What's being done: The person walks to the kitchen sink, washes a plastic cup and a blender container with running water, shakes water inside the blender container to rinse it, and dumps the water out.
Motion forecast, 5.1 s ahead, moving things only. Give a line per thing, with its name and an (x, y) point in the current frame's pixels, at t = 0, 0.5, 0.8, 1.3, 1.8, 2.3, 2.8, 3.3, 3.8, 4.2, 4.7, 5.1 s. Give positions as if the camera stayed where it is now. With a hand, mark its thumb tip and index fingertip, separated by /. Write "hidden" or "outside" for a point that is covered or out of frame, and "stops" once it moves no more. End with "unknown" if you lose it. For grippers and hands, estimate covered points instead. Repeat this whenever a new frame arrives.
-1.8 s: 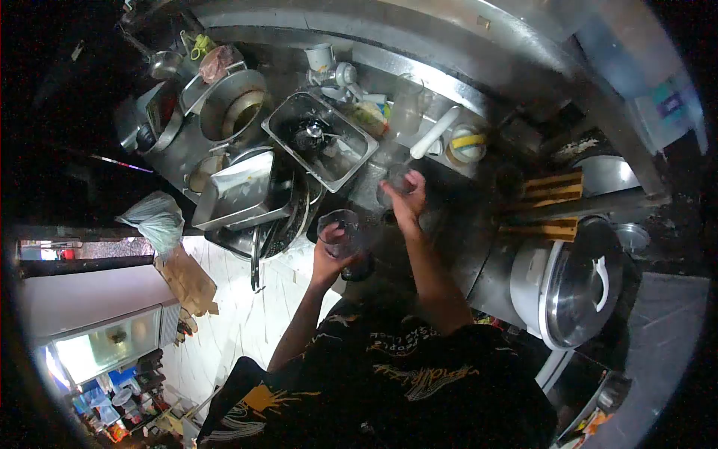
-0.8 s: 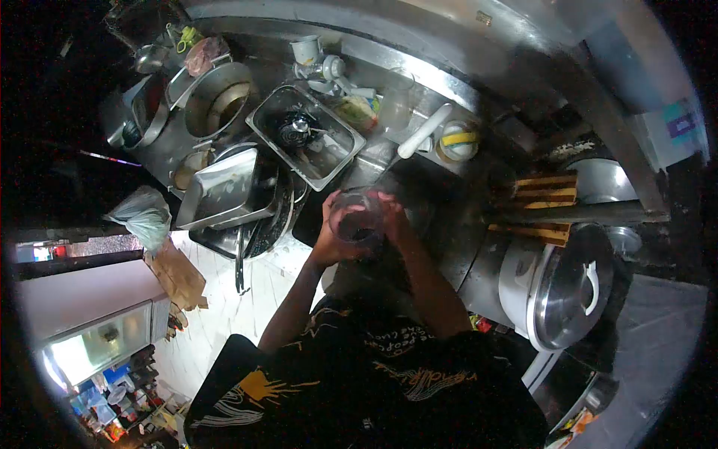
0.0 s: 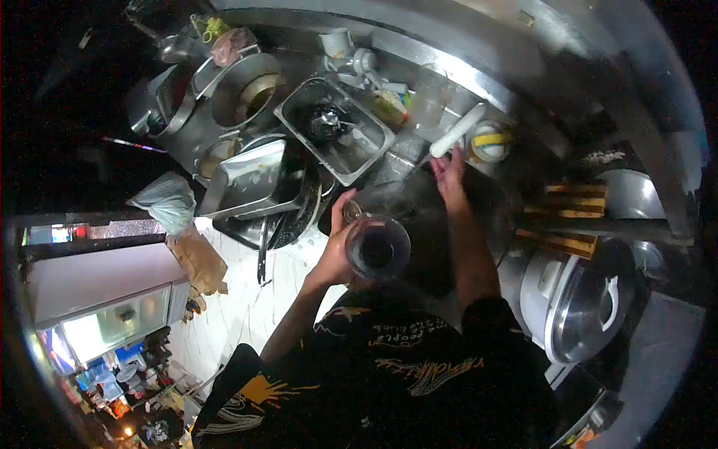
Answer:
clear blender container with black base: (377, 248) (379, 216) (347, 232) (321, 266) stops
clear plastic cup: (400, 213) (401, 213) (408, 195) (420, 178) (423, 164) (418, 172) (415, 168) (409, 171) (406, 177) (413, 175) (420, 175) (409, 179)
left hand: (380, 272)/(380, 225) (376, 238)/(384, 202) (364, 262)/(352, 217) (339, 275)/(311, 250) (332, 311)/(298, 302) (331, 379)/(335, 381) (318, 357)/(320, 354) (328, 366)/(331, 363) (329, 331)/(329, 328) (400, 219)/(399, 209) (400, 179)/(402, 176) (390, 184)/(399, 179)
right hand: (454, 147)/(447, 147) (409, 213)/(417, 188) (404, 215)/(421, 177) (410, 198)/(428, 158) (415, 188)/(420, 153) (410, 190)/(419, 150) (406, 190)/(415, 151) (403, 190)/(413, 153) (401, 193)/(412, 159) (406, 193)/(423, 159) (422, 190)/(433, 158) (463, 141)/(457, 137)

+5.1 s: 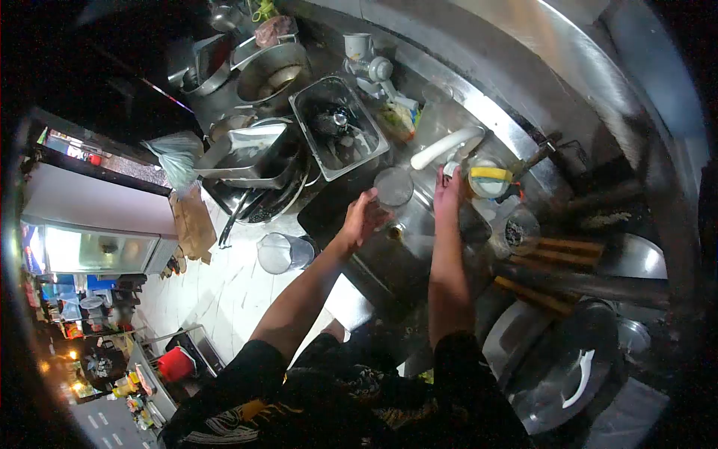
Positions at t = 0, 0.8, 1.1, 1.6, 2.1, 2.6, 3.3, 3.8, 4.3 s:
clear blender container with black base: (284, 254) (284, 254) (284, 254) (280, 252) (278, 240) (265, 216) (290, 269) (293, 296) (314, 333)
clear plastic cup: (392, 191) (368, 253) (347, 275) hidden hidden hidden hidden hidden hidden
left hand: (369, 189)/(383, 190) (327, 231)/(370, 234) (264, 235)/(341, 234) (274, 283)/(258, 266) (287, 271)/(249, 246) (221, 306)/(194, 214) unknown
right hand: (460, 169)/(456, 165) (377, 301)/(385, 230) (340, 331)/(364, 266) unknown

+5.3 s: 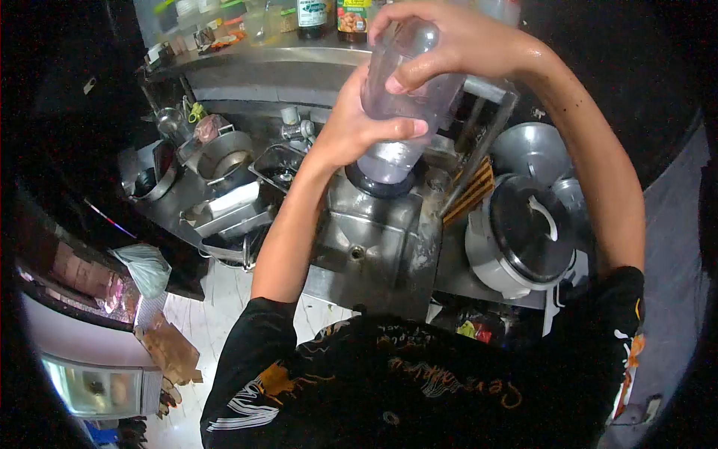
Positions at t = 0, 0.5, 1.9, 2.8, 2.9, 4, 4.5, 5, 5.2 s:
clear blender container with black base: (398, 126) (405, 145) (362, 156) (374, 193) (372, 181) (381, 182) (381, 205) (378, 179) (389, 190)
clear plastic cup: (406, 62) (429, 164) (388, 153) hidden hidden hidden (375, 199) hidden hidden
left hand: (420, 124)/(403, 69) (388, 112)/(383, 100) (335, 145)/(335, 136) (394, 173)/(387, 145) (389, 187)/(383, 160) (399, 201)/(391, 168) (399, 195)/(391, 157) (384, 150)/(381, 130) (386, 177)/(383, 150)
right hand: (399, 77)/(384, 45) (447, 152)/(427, 143) (394, 137)/(382, 136) (393, 202)/(371, 196) (387, 198)/(367, 193) (389, 182)/(370, 177) (361, 178)/(358, 172) (384, 163)/(371, 159) (382, 162)/(366, 158)

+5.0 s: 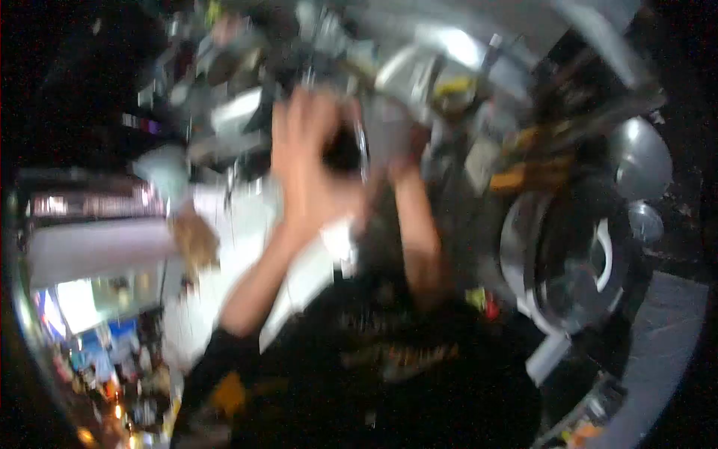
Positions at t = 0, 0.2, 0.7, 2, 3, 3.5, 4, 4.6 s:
clear blender container with black base: (370, 137) (385, 159) (374, 114) (240, 55) (291, 126) (346, 163) (346, 156) (339, 137)
clear plastic cup: hidden hidden hidden (194, 13) (367, 117) (400, 162) (382, 153) (334, 102)
left hand: (358, 108)/(355, 66) (351, 162)/(352, 109) (350, 110)/(348, 72) (234, 81)/(280, 55) (207, 87)/(224, 76) (283, 136)/(300, 126) (296, 146)/(311, 129) (312, 144)/(343, 128)
right hand: (405, 101)/(388, 90) (401, 99)/(380, 88) (396, 90)/(373, 81) (131, 49)/outside (360, 67)/(382, 19) (407, 165)/(418, 130) (375, 146)/(396, 112) (310, 113)/(319, 82)

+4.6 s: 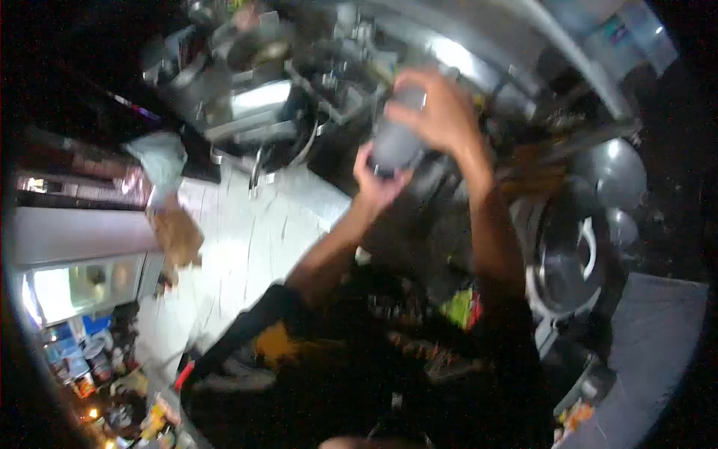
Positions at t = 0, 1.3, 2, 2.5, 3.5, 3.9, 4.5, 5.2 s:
clear blender container with black base: (396, 137) (415, 89) (393, 103) (368, 89) (343, 101) (355, 93) (387, 101) (359, 117)
clear plastic cup: (406, 107) (442, 105) (434, 82) (376, 48) (479, 82) (438, 146) (453, 177) (435, 163)
left hand: (363, 139)/(389, 128) (399, 79)/(387, 59) (343, 100)/(363, 87) (335, 96)/(365, 98) (284, 105)/(304, 95) (299, 56)/(305, 45) (395, 73)/(409, 40) (301, 103)/(315, 104)
right hand: (384, 112)/(392, 86) (475, 107)/(458, 88) (438, 48)/(444, 42) (347, 30)/(389, 14) (514, 92)/(490, 79) (457, 153)/(455, 138) (446, 164)/(462, 155) (449, 182)/(460, 168)

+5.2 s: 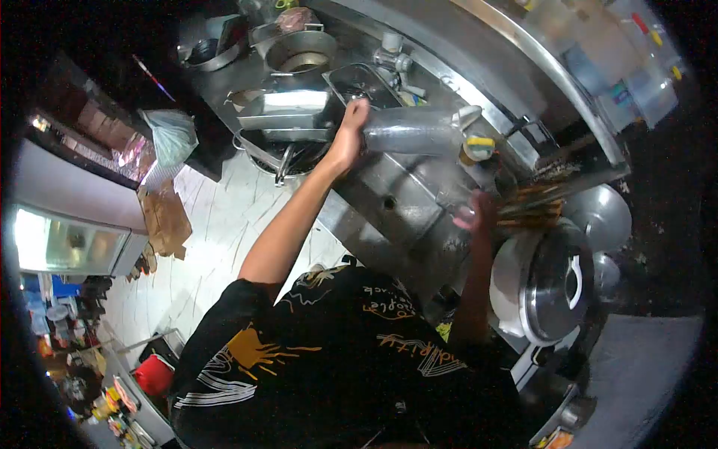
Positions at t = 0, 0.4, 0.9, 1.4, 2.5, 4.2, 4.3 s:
clear blender container with black base: (409, 130) (352, 227) (385, 263) (294, 173) (308, 126) (427, 193) (445, 194)
clear plastic cup: (451, 191) (450, 190) (449, 189) (449, 188) (454, 201) (489, 218) (457, 243)
left hand: (364, 105)/(372, 110) (263, 126)/(313, 122) (234, 136)/(321, 122) (283, 137)/(333, 112) (269, 151)/(294, 149) (418, 216)/(420, 217) (426, 233)/(422, 234)
right hand: (461, 209)/(472, 198) (468, 224)/(463, 210) (438, 217)/(448, 184) (442, 238)/(445, 210) (451, 219)/(447, 207) (478, 235)/(464, 221) (462, 243)/(458, 222)

